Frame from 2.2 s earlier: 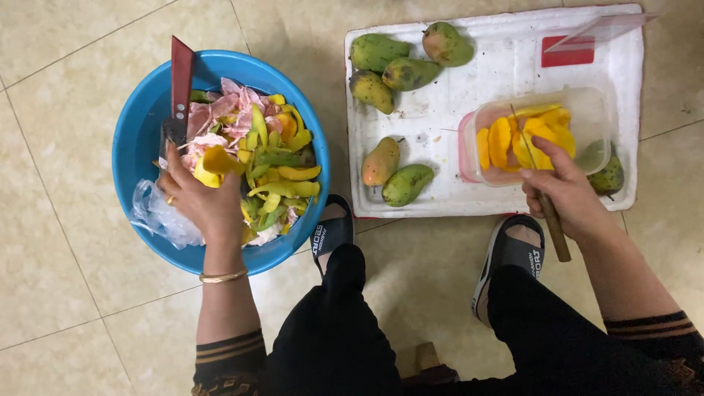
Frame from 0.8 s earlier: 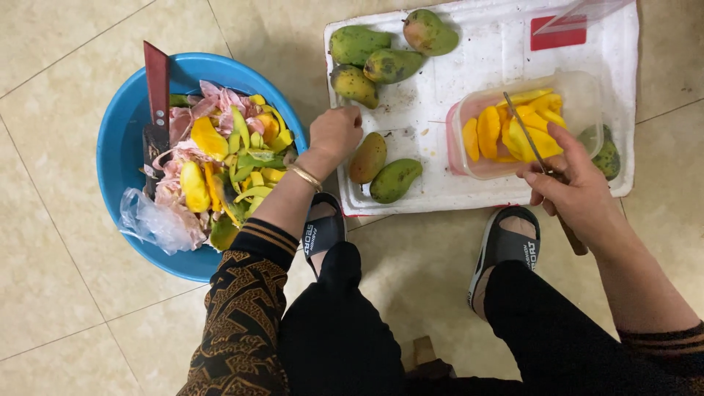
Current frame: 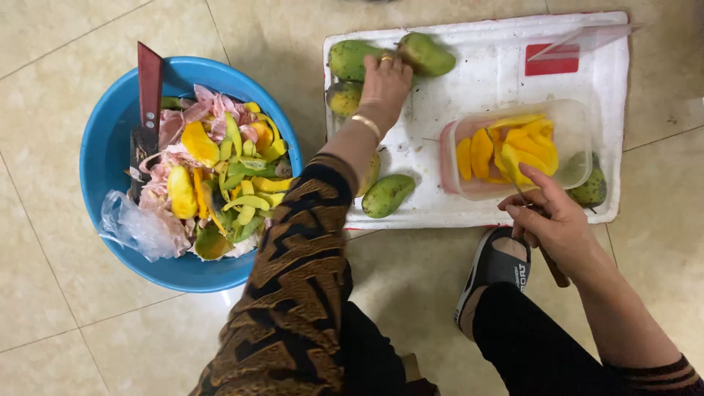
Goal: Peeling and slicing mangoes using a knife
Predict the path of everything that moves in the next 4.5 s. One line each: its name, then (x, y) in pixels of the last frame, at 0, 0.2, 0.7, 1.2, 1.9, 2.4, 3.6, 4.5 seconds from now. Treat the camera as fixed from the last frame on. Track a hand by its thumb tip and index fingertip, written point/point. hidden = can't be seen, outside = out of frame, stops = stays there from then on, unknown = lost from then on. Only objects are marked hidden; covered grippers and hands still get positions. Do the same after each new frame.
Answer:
wooden-handled knife: (536, 225) (540, 234) (464, 220) (283, 207) (242, 221) (217, 205) (238, 219) (220, 208)
green mango with yellow flesh: (393, 73) (391, 88) (307, 138) (266, 168) (245, 182) (238, 184) (221, 196) (213, 209)
left hand: (383, 106)/(400, 76) (395, 111)/(377, 82) (280, 120)/(289, 113) (237, 146)/(269, 146) (219, 168)/(240, 166) (210, 177)/(234, 172) (191, 173)/(209, 178) (179, 181)/(211, 181)
right hand: (514, 211)/(520, 167) (519, 208)/(525, 165) (444, 202)/(413, 133) (289, 236)/(282, 143) (245, 247)/(234, 166) (221, 231)/(222, 172) (245, 239)/(228, 190) (229, 228)/(211, 188)

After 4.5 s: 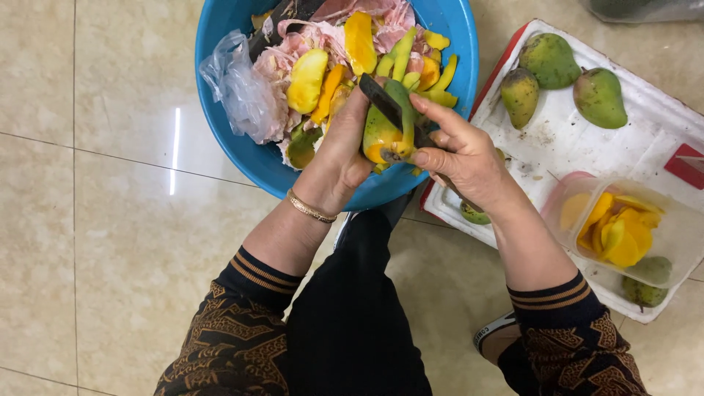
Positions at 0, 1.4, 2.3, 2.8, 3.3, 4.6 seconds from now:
wooden-handled knife: (416, 130) (425, 109) (419, 90) (418, 102) (438, 114) (441, 124)
green mango with yellow flesh: (388, 123) (381, 140) (388, 144) (394, 138) (388, 132) (343, 100)
left hand: (384, 73)/(395, 91) (375, 101)/(395, 78) (393, 112)/(414, 66) (411, 131)/(418, 104) (398, 133)/(406, 112) (328, 80)/(359, 79)
right hand: (414, 156)/(417, 104) (419, 131)/(412, 93) (425, 134)/(431, 90) (420, 145)/(427, 88) (436, 133)/(425, 86) (628, 103)/outside

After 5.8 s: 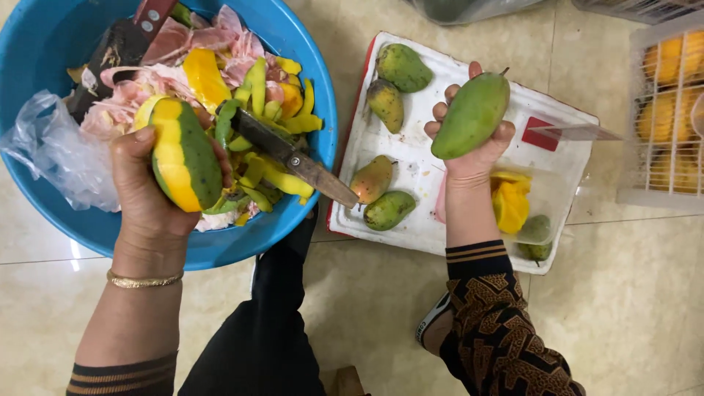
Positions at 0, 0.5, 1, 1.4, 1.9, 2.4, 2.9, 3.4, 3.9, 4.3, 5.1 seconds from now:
wooden-handled knife: (292, 157) (292, 157) (292, 157) (292, 157) (292, 157) (292, 157) (292, 157) (292, 157) (292, 157) (285, 160) (270, 224)
green mango with yellow flesh: (184, 155) (188, 151) (190, 150) (188, 145) (206, 150) (197, 150) (201, 145) (195, 149) (174, 150) (171, 167) (199, 175)
green mango with reddish blush: (471, 114) (411, 164) (414, 181) stops
plump speckled green mango: (404, 67) (404, 67) (399, 66) (393, 63) (400, 72) (437, 83) (417, 139) (411, 154) stops
yellow-green mango with dark spots: (385, 105) (385, 105) (385, 105) (385, 105) (385, 105) (385, 105) (385, 105) (384, 105) (383, 80) (374, 92) (374, 92)
left hand: (150, 134)/(198, 119) (157, 134)/(209, 123) (159, 129)/(205, 120) (156, 121)/(204, 115) (173, 125)/(224, 125) (164, 126)/(210, 122) (164, 122)/(203, 114) (159, 125)/(196, 119) (138, 129)/(181, 119) (127, 153)/(159, 130) (159, 150)/(185, 143)
right hand: (499, 124)/(475, 69) (402, 180)/(425, 105) (409, 88)/(422, 30) (392, 88)/(407, 10) (387, 91)/(431, 24) (457, 75)/(451, 43) (423, 163)/(417, 93) (371, 114)/(396, 49) (370, 75)/(411, 17) (295, 192)/(272, 121) (272, 254)/(264, 190)

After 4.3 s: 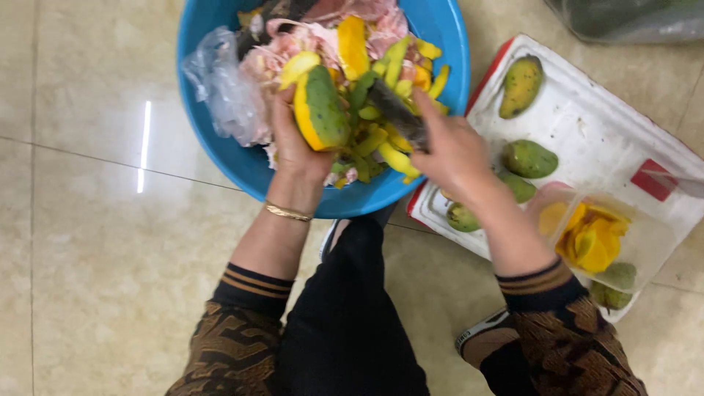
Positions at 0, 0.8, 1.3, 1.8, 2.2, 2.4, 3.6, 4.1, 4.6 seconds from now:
wooden-handled knife: (411, 128) (393, 180) (387, 170) (378, 155) (384, 148) (395, 148) (354, 164) (353, 173) (348, 155)
green mango with yellow flesh: (321, 108) (342, 120) (362, 126) (367, 139) (366, 138) (361, 135) (321, 121) (331, 127) (339, 133)
left hand: (294, 86)/(322, 73) (321, 89)/(339, 89) (338, 100)/(356, 102) (345, 108)/(347, 111) (344, 106)/(351, 107) (341, 107)/(350, 102) (305, 83)/(327, 78) (315, 100)/(335, 103) (322, 92)/(341, 103)
right hand: (413, 159)/(413, 89) (390, 207)/(398, 147) (384, 189)/(394, 137) (375, 177)/(382, 121) (383, 169)/(390, 119) (388, 170)/(397, 119) (354, 191)/(353, 128) (347, 196)/(343, 137) (338, 177)/(347, 109)

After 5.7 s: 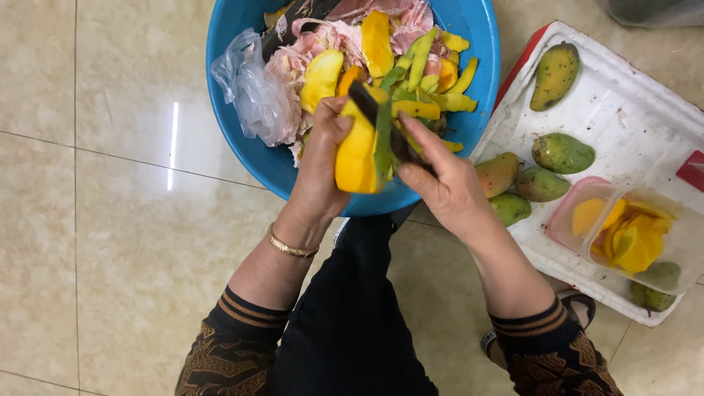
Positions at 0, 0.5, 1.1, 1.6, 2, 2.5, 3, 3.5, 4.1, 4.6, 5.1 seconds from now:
wooden-handled knife: (401, 143) (401, 156) (395, 130) (441, 139) (395, 197) (399, 196) (394, 191) (402, 171) (413, 157) (420, 121) (390, 185)
green mango with yellow flesh: (363, 145) (353, 132) (368, 151) (355, 133) (350, 129) (355, 137) (362, 139) (366, 142) (375, 154) (385, 186) (347, 138)
left hand: (348, 121)/(351, 105) (327, 107)/(353, 86) (358, 131)/(360, 104) (338, 103)/(359, 89) (330, 102)/(358, 112) (342, 105)/(365, 116) (350, 109)/(367, 116) (345, 107)/(361, 99) (360, 127)/(365, 114) (374, 155)/(400, 136) (329, 103)/(347, 107)
right hand: (400, 164)/(408, 109) (415, 130)/(385, 163) (388, 152)/(404, 89) (439, 136)/(423, 111) (384, 218)/(388, 154) (390, 217)/(391, 158) (385, 209)/(388, 149) (389, 195)/(398, 125) (404, 180)/(414, 115) (431, 120)/(402, 133) (389, 210)/(386, 143)

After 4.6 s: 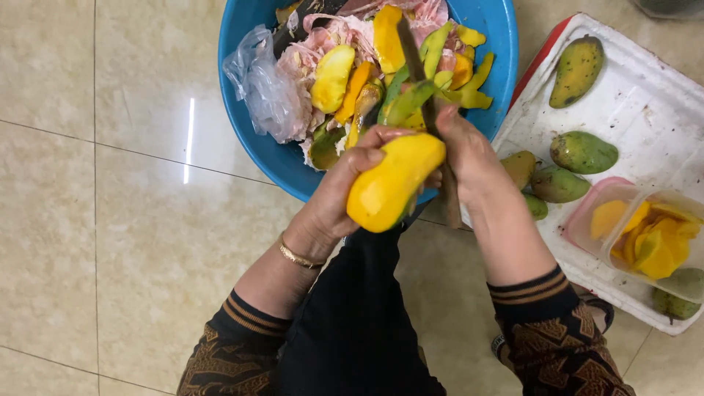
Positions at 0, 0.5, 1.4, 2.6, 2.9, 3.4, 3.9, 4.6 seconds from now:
wooden-handled knife: (431, 116) (399, 181) (427, 135) (435, 154) (393, 197) (392, 188) (405, 178) (424, 152)
green mango with yellow flesh: (394, 181) (357, 133) (363, 124) (353, 119) (358, 123) (373, 136) (376, 141) (381, 165)
left hand: (383, 151)/(410, 131) (338, 97)/(357, 101) (341, 105)/(352, 85) (331, 102)/(359, 98) (340, 100)/(360, 98) (363, 118)/(372, 118) (364, 120)/(368, 122) (372, 134)/(386, 135)
right hand: (443, 115)/(412, 128) (397, 206)/(395, 138) (412, 154)/(418, 97) (432, 173)/(442, 103) (383, 222)/(386, 153) (383, 203)/(387, 152) (396, 203)/(395, 142) (411, 173)/(415, 114)

